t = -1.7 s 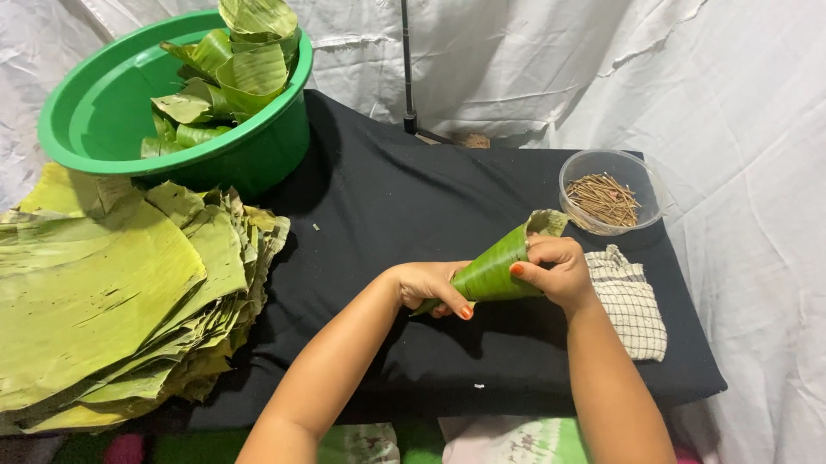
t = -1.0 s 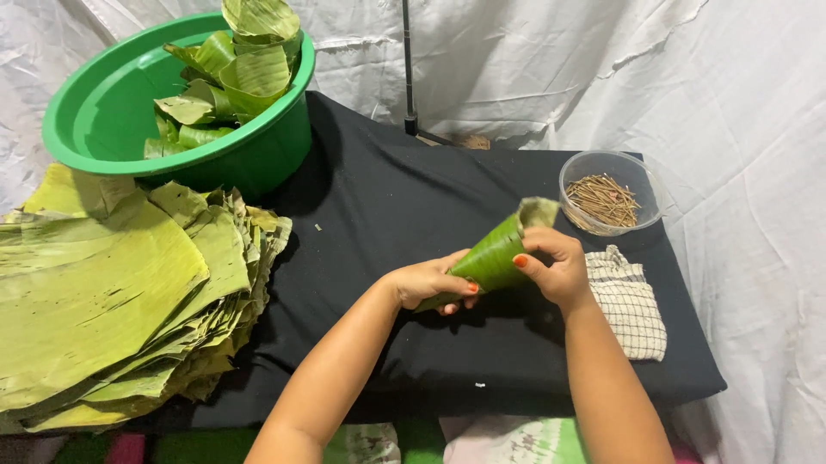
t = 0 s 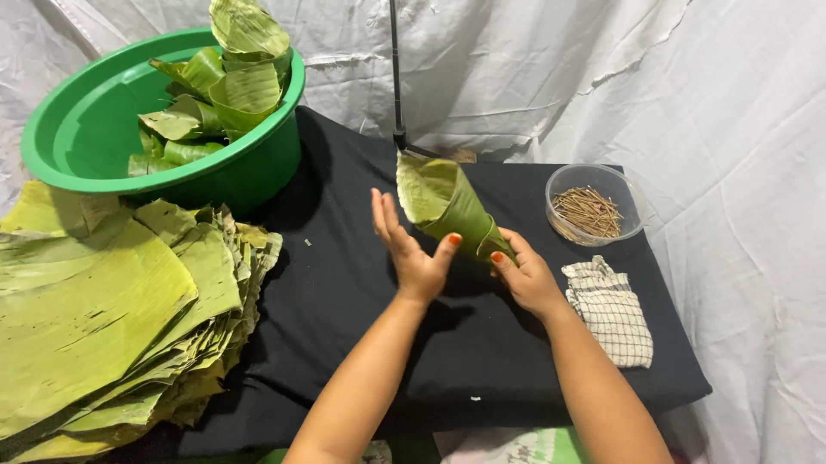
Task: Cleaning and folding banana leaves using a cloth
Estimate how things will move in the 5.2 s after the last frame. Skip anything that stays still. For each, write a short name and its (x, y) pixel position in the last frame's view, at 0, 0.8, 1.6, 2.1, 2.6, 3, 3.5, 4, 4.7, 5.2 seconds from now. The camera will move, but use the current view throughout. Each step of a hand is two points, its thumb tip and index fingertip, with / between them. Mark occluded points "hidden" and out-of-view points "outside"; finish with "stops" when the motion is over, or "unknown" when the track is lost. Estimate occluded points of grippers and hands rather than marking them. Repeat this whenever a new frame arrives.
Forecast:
rolled banana leaf cone: (458, 217) (457, 251) (457, 255) (460, 246) (460, 237) (482, 218) (489, 224) stops
left hand: (463, 237)/(388, 195) (462, 251)/(463, 254) (460, 253)/(466, 246) (469, 248)/(463, 234) (476, 246)/(463, 233) (501, 212)/(489, 214) (516, 229)/(503, 232) stops
right hand: (494, 253)/(488, 230) (492, 263)/(487, 238) (495, 251)/(483, 252) (492, 256)/(478, 251) (494, 258)/(479, 253) (513, 249)/(509, 242) (520, 244)/(514, 243) (573, 226)/(567, 225) (575, 221)/(578, 225) (570, 218)/(576, 225)

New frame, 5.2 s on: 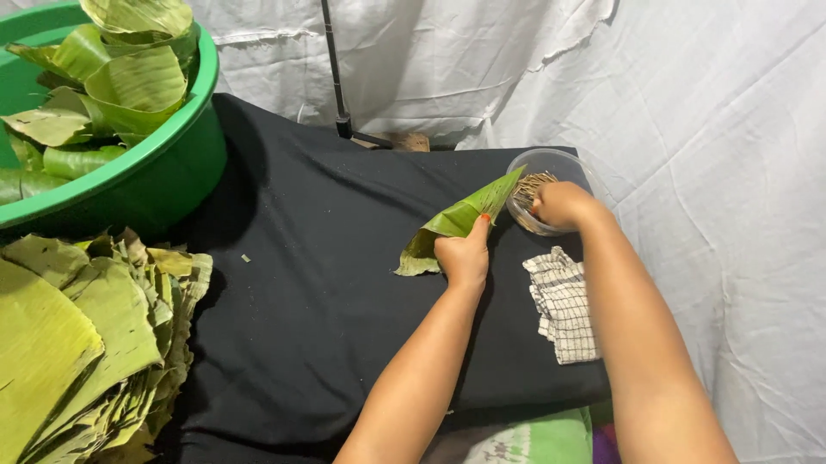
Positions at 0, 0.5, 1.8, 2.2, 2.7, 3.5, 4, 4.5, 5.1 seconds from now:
small wooden pin: hidden (543, 204) (486, 217) (484, 217) (496, 214) (519, 210) (498, 211) stops
right hand: (536, 205)/(542, 212) (553, 206)/(545, 200) (496, 221)/(489, 219) (492, 222)/(488, 220) (514, 212)/(501, 194) (515, 202)/(518, 204) (507, 208)/(509, 210) (502, 209)/(505, 213) (503, 211)/(503, 214)

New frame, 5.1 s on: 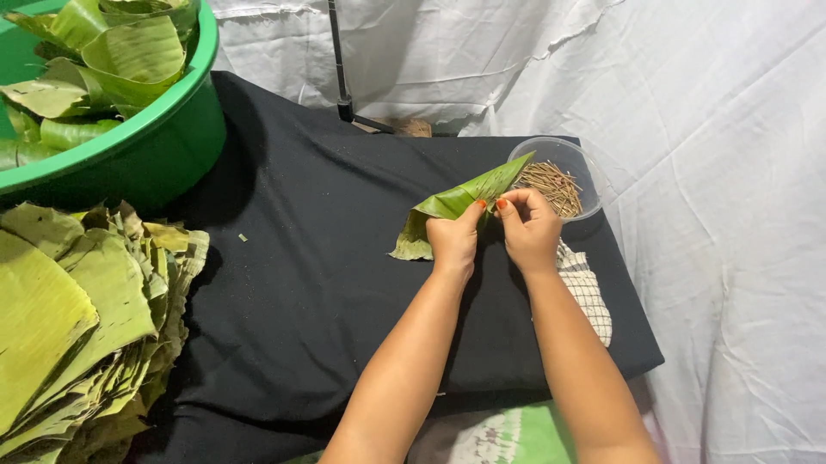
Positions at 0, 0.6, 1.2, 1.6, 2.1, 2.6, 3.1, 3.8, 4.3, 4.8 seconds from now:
rolled banana leaf cone: (465, 197) (466, 196) (470, 203) (474, 201) (473, 200) (485, 199) (492, 203) (508, 137) (455, 157) (506, 174)
left hand: (483, 207)/(469, 202) (481, 204)/(467, 197) (484, 209)/(473, 200) (486, 209)/(475, 203) (486, 208)/(475, 202) (504, 211)/(491, 191) (498, 209)/(489, 196) (468, 194)/(455, 180) (471, 189)/(470, 189) (491, 211)/(475, 184)
right hand: (501, 198)/(502, 201) (510, 197)/(506, 199) (511, 196)/(509, 199) (509, 194)/(507, 198) (501, 197)/(503, 198) (540, 183)/(554, 163) (559, 182)/(552, 184) (566, 184)/(569, 185) (489, 212)/(498, 206) (540, 189)/(518, 169)

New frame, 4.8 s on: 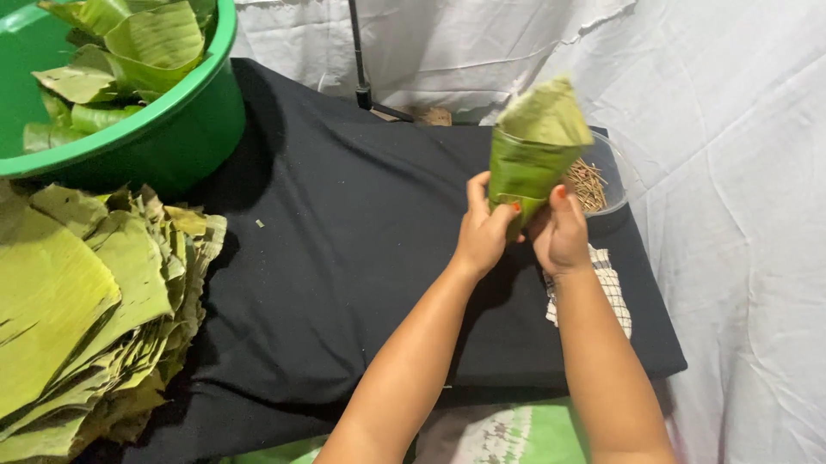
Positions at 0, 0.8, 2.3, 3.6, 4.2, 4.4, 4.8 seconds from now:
rolled banana leaf cone: (529, 168) (446, 180) (128, 55) (119, 77) (46, 97) stops
flat rectangular banana leaf: (45, 296) (45, 296) (45, 296) (45, 296) (45, 296) (45, 296) (96, 250)
left hand: (512, 205)/(496, 177) (409, 218)/(422, 200) (97, 103)/(118, 73) (63, 107)/(49, 45) outside outside outside
right hand: (565, 184)/(542, 162) (516, 163)/(470, 156) (181, 41)/(186, 13) (190, 65)/(216, 22) (62, 187)/(61, 138) (78, 241)/(76, 190) (109, 268)/(116, 209)

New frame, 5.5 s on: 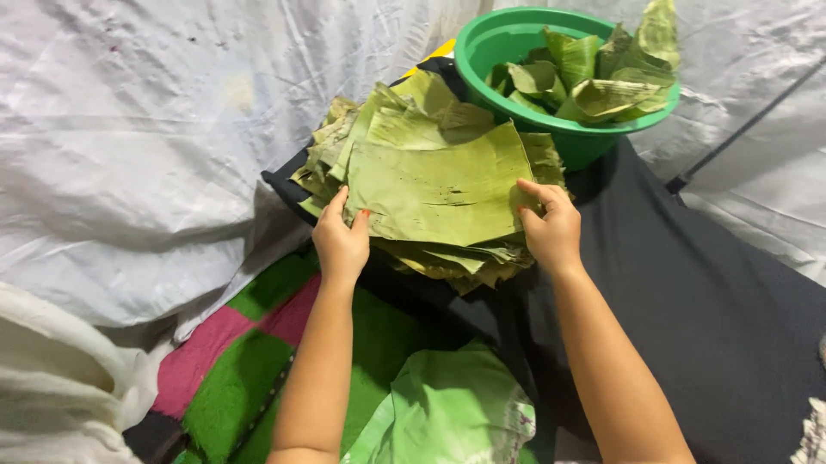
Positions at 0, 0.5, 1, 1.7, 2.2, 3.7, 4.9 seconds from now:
flat rectangular banana leaf: (439, 189) (584, 237) (710, 340) (689, 345) stops
white checkered cloth: (813, 436) (813, 436) (813, 436) (813, 436) outside (656, 327) (654, 315)
left hand: (364, 212)/(345, 187) (482, 237)/(477, 198) (602, 304)/(614, 270) (594, 325)/(604, 311) (588, 317)/(608, 301) (587, 321)/(599, 308) (607, 333)/(605, 305)
right hand: (522, 211)/(519, 182) (646, 292)/(663, 263) (763, 415)/(796, 394) (743, 414)/(768, 396) outside/(818, 453) (634, 345)/(642, 320) (631, 327)/(640, 306)

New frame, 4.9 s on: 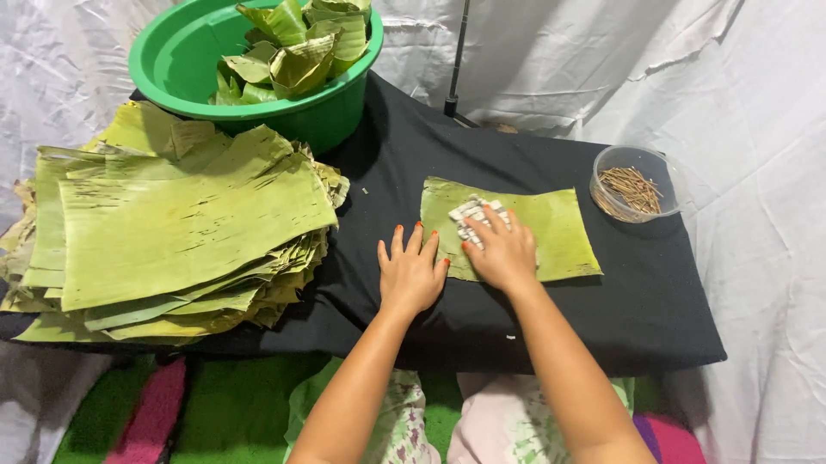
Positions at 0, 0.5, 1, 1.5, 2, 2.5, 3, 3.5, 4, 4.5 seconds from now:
white checkered cloth: (480, 223) (554, 217) (479, 226) (520, 208) (553, 206) (488, 236) (538, 241) (535, 232) (492, 232) (557, 239)
right hand: (466, 244)/(466, 222) (538, 238)/(541, 218) (483, 249)/(478, 227) (499, 218)/(494, 202) (535, 213)/(537, 202) (476, 257)/(477, 236) (525, 259)/(528, 240) (527, 245)/(533, 230) (481, 259)/(482, 233) (548, 258)/(548, 240)

